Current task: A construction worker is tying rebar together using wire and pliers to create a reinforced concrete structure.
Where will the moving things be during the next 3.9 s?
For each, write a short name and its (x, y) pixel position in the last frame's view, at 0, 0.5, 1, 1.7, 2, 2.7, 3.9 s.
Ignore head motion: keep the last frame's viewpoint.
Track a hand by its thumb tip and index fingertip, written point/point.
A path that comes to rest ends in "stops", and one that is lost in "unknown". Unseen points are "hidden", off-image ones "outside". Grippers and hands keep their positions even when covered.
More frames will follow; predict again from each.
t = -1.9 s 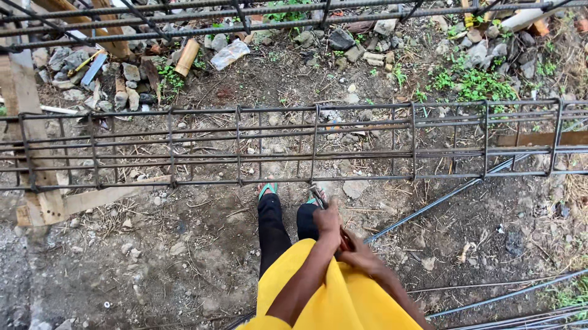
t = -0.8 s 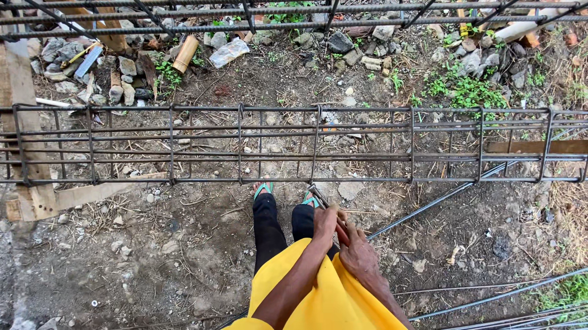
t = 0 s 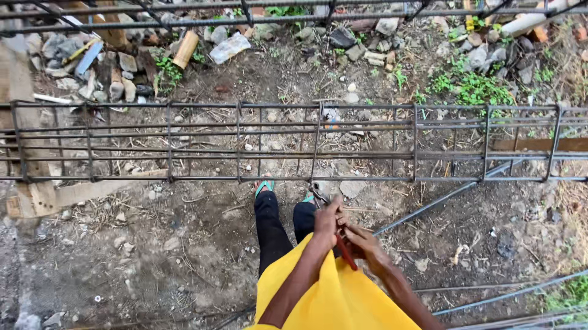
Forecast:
red-handled pliers: (336, 229) (331, 220) (326, 211) (331, 213) (329, 222) (327, 216) (331, 222)
left hand: (342, 195)/(338, 209) (342, 198)/(337, 210) (328, 195)/(321, 207) (336, 220)/(343, 211) (338, 200)/(336, 206) (342, 209)/(327, 228) (322, 105)/(315, 105)
right hand: (349, 232)/(347, 226) (335, 244)/(337, 249) (336, 241)/(338, 233) (341, 242)/(347, 221) (332, 241)/(330, 252) (326, 248)/(327, 251) (330, 238)/(333, 242)

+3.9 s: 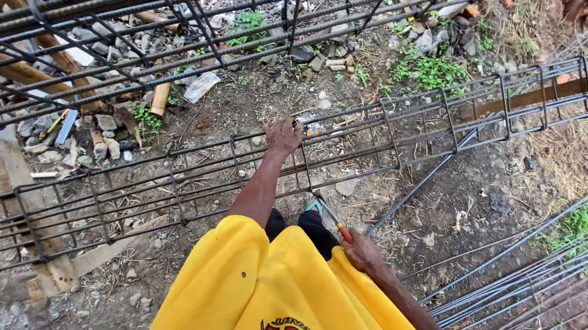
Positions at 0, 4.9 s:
left hand: (300, 125)/(295, 126) (153, 211)/(138, 210)

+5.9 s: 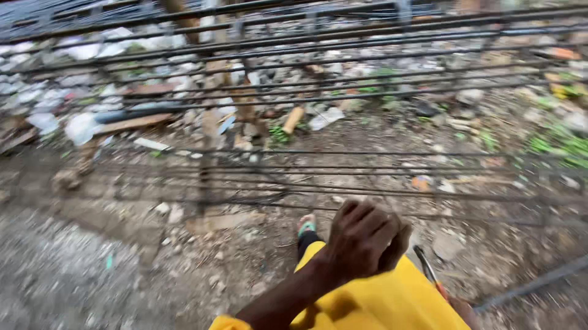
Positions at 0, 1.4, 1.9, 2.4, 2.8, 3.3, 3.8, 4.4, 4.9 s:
red-handled pliers: hidden (551, 308) (501, 229) (486, 212) (488, 208) (497, 205) (483, 191) (447, 181) (449, 177)
strand of tie wire: hidden (485, 192) (458, 184) (426, 166) (408, 151) (432, 146) (427, 154) (418, 151) (425, 149)
left hand: (402, 224)/(392, 228) (493, 198)/(498, 194) (460, 177)/(465, 178) (433, 164)/(431, 173) (414, 148)/(411, 153) (451, 147)/(437, 142) (438, 158)/(427, 149) (419, 143)/(420, 150) (424, 136)/(423, 145)

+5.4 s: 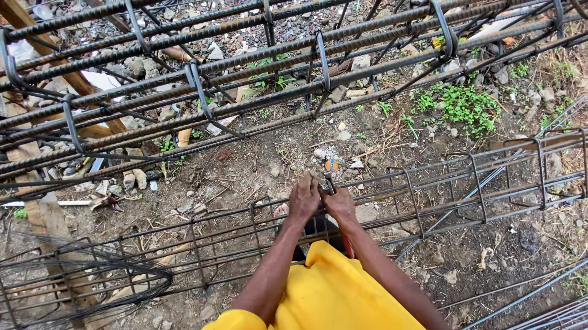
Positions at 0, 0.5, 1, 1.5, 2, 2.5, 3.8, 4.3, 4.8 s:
red-handled pliers: (338, 209) (338, 204) (342, 207) (334, 191) (333, 191) (331, 190) (331, 192) (342, 201) (346, 201)
left hand: (314, 180)/(317, 187) (317, 189)/(318, 191) (319, 208)/(320, 204) (305, 202)/(310, 196) (316, 201)/(309, 193) (312, 200)/(303, 197) (314, 184)/(307, 178) (316, 182)/(316, 182) (316, 183)/(318, 188)

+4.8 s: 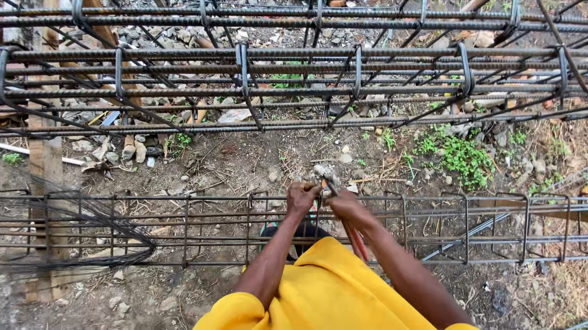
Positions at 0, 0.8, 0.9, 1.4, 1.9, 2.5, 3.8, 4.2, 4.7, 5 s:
red-handled pliers: (344, 213) (350, 217) (352, 218) (348, 183) (356, 191) (358, 173) (364, 176) (361, 181) (356, 181) (361, 175)
left hand: (321, 188)/(321, 193) (329, 206)/(322, 192) (330, 206)/(322, 192) (320, 199)/(320, 197) (320, 195)/(316, 194) (322, 197)/(323, 196) (322, 183)/(323, 181) (329, 189)/(331, 181) (345, 195)/(341, 187) (347, 192)/(342, 182)
right hand: (328, 206)/(327, 207) (333, 205)/(332, 206) (332, 203)/(332, 205) (328, 190)/(326, 189) (345, 194)/(349, 197) (342, 180)/(340, 179) (362, 192)/(356, 188) (362, 187)/(361, 185) (348, 199)/(354, 181) (356, 182)/(345, 171)

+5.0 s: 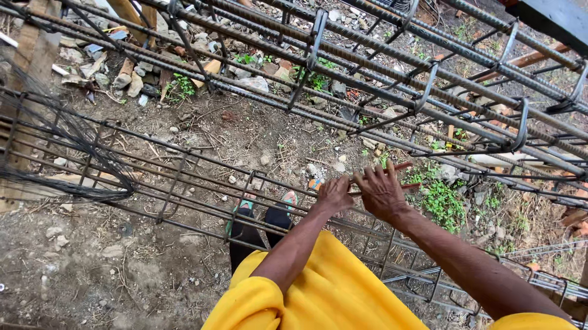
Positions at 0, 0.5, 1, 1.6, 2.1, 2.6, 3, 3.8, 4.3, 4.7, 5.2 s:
red-handled pliers: (372, 186) (368, 189) (370, 191) (362, 221) (374, 215) (373, 203) (373, 208) (374, 230) (326, 320) outside outside
left hand: (349, 198)/(347, 186) (357, 192)/(359, 181) (359, 197)/(359, 186) (371, 220)/(369, 216) (373, 228)/(375, 208) (374, 200)/(379, 187) (368, 212)/(374, 192) (384, 242)/(381, 235) (326, 324)/(313, 319) outside outside
right hand: (368, 191)/(361, 177) (371, 197)/(378, 198) (389, 198)/(380, 192) (372, 239)/(376, 243) (371, 227)/(378, 219) (376, 209)/(384, 210) (399, 212)/(388, 186) (388, 248)/(385, 237) outside outside outside

